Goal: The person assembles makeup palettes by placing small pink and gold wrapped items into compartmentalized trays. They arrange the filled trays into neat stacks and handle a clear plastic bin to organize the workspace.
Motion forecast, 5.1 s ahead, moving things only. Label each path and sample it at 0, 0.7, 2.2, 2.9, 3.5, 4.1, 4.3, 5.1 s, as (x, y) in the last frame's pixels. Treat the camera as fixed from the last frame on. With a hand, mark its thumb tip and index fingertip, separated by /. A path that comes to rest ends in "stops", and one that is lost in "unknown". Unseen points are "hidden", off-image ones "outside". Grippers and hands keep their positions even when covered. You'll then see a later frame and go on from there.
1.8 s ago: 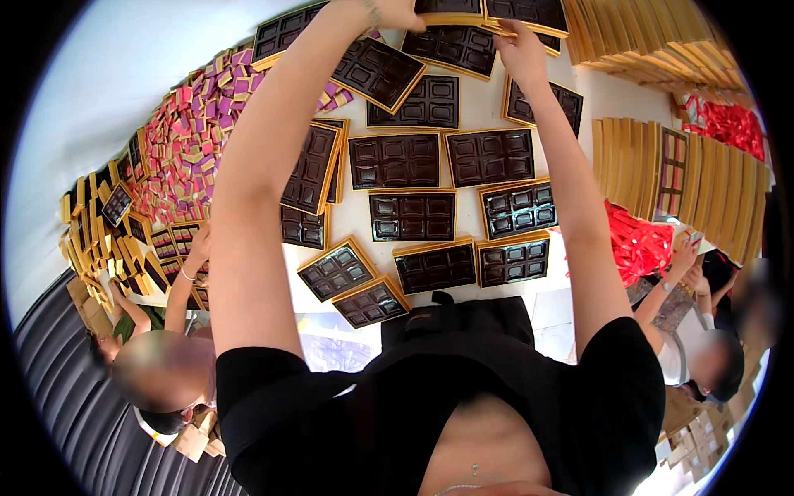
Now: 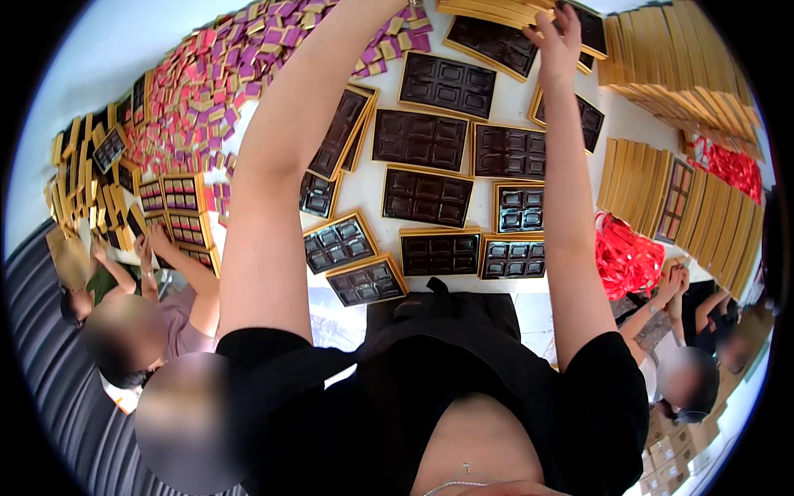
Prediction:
gold-edged brown compartment tray: hidden (364, 87) (340, 109) (340, 109) (340, 109) (339, 103) (335, 108) (338, 110)
gold-edged brown compartment tray: (447, 84) (447, 84) (462, 106) (435, 113) (435, 113) (434, 99) (428, 104) (428, 104)
gold-edged brown compartment tray: (571, 118) (571, 118) (571, 118) (571, 118) (571, 118) (522, 110) stops
gold-edged brown compartment tray: (337, 130) (337, 130) (336, 158) (341, 165) stops
gold-edged brown compartment tray: (419, 139) (419, 139) (419, 139) (419, 139) (419, 139) (434, 158) stops
gold-edged brown compartment tray: (510, 151) (510, 151) (510, 151) (510, 151) (510, 151) (519, 179) (518, 182) (513, 178)
gold-edged brown compartment tray: (337, 243) (337, 243) (337, 243) (338, 230) (343, 210) (343, 217) stops
gold-edged brown compartment tray: (426, 197) (426, 197) (426, 197) (426, 197) (429, 210) (429, 217) stops
gold-edged brown compartment tray: (521, 208) (521, 208) (521, 208) (532, 216) (523, 223) (517, 232) stops
gold-edged brown compartment tray: (367, 283) (367, 283) (367, 283) (374, 276) (355, 263) stops
left hand: outside (374, 121)/(339, 53) (342, 154)/(307, 130) (379, 278)/(362, 243) (425, 242)/(425, 200) (419, 138)/(411, 101) (416, 139)/(408, 105) (357, 44)/(355, 32)
right hand: (544, 15)/(556, 5) (391, 77)/(404, 52) (444, 154)/(434, 116) (511, 216)/(531, 182) (496, 215)/(518, 187) (495, 136)/(497, 110) (497, 128)/(503, 104) (406, 16)/(399, 10)

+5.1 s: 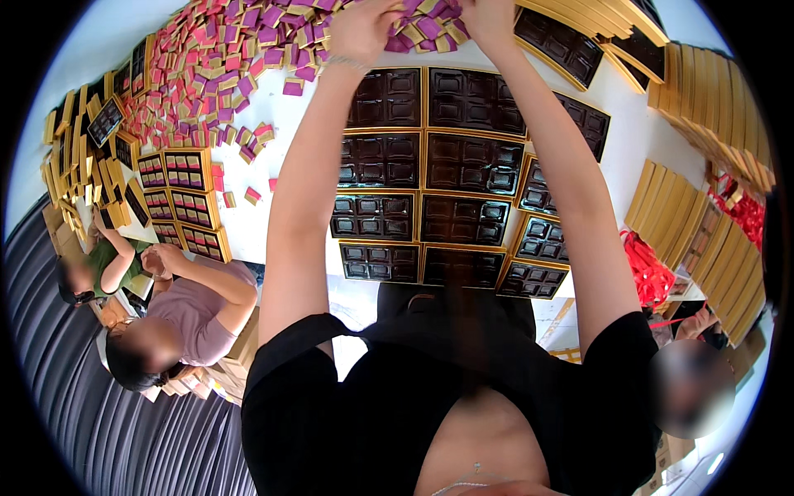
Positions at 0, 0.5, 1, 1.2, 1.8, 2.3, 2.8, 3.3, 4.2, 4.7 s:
purple and gold wrapped piece: hidden (339, 89) (343, 114) (350, 108) (336, 111) stops
purple and gold wrapped piece: hidden (389, 83) (366, 115) stops
purple and gold wrapped piece: hidden hidden hidden hidden (384, 23) (414, 56) (404, 99) (397, 103) stops
left hand: (395, 19)/(394, 5) (337, 100)/(340, 92) (339, 111)/(344, 98) (368, 140)/(354, 104) (348, 42)/(338, 23) (335, 56)/(340, 32) (345, 159)/(362, 145) (346, 158)/(352, 143) (361, 196)/(358, 177) (393, 41)/(391, 27)
right hand: outside (389, 76)/(380, 65) (374, 106)/(364, 92) (377, 142)/(371, 108) (394, 28)/(386, 16) (425, 53)/(415, 38) (414, 98)/(426, 96) (400, 135)/(404, 97) (395, 24)/(388, 2) (479, 70)/(486, 61)

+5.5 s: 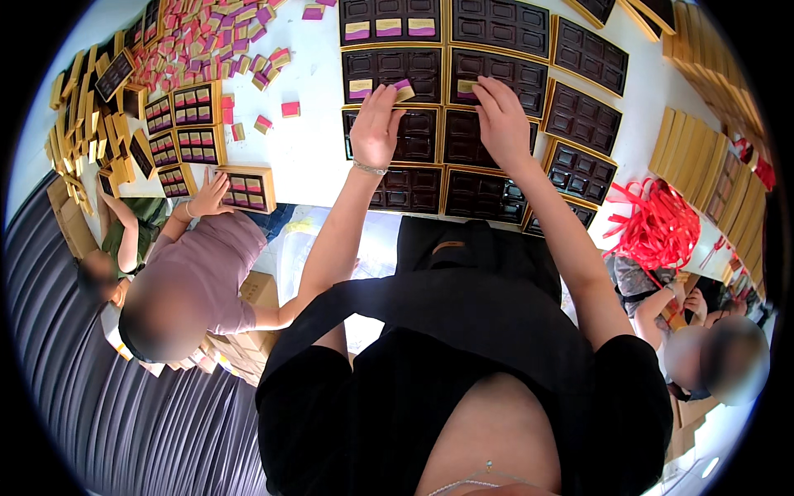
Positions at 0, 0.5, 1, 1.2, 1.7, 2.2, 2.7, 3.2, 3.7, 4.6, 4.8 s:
purple and gold wrapped piece: (402, 91) (394, 89) stops
purple and gold wrapped piece: hidden hidden hidden hidden hidden hidden outside (465, 4) (468, 30) stops
purple and gold wrapped piece: hidden hidden hidden hidden hidden hidden outside (503, 8) (499, 31) stops
left hand: (401, 107)/(394, 89) (389, 88)/(390, 78) (388, 90)/(379, 98) (381, 102)/(373, 86) (392, 111)/(357, 77) outside outside outside (468, 37)/(458, 18) outside outside
right hand: (482, 107)/(477, 88) (478, 110)/(468, 89) (414, 122)/(401, 94) (407, 130)/(400, 92) (415, 53)/(415, 25) outside outside outside (503, 49)/(505, 25) outside outside

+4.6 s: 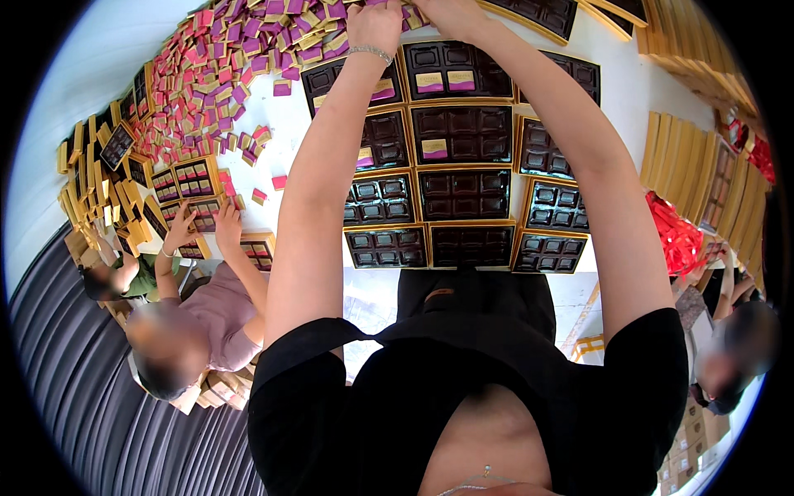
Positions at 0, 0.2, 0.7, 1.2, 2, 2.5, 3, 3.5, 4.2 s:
purple and gold wrapped piece: hidden hidden (486, 69) (495, 82) stops
purple and gold wrapped piece: hidden hidden hidden hidden hidden outside (554, 72) (563, 93) hidden
purple and gold wrapped piece: hidden hidden hidden hidden hidden (440, 11) (584, 94) (588, 97) (595, 103)
left hand: (392, 14)/outside (401, 10)/outside (470, 65)/(471, 53) (490, 69)/(510, 63) (439, 29)/(435, 23) outside (557, 77)/(546, 66) (563, 106)/(559, 81) (495, 45)/(466, 15)
right hand: (423, 12)/(418, 2) (426, 9)/outside (536, 80)/(533, 73) (539, 83)/(529, 71) (485, 21)/(482, 11) (447, 3)/outside (586, 87)/(586, 82) (577, 116)/(578, 93) (539, 60)/(537, 43)

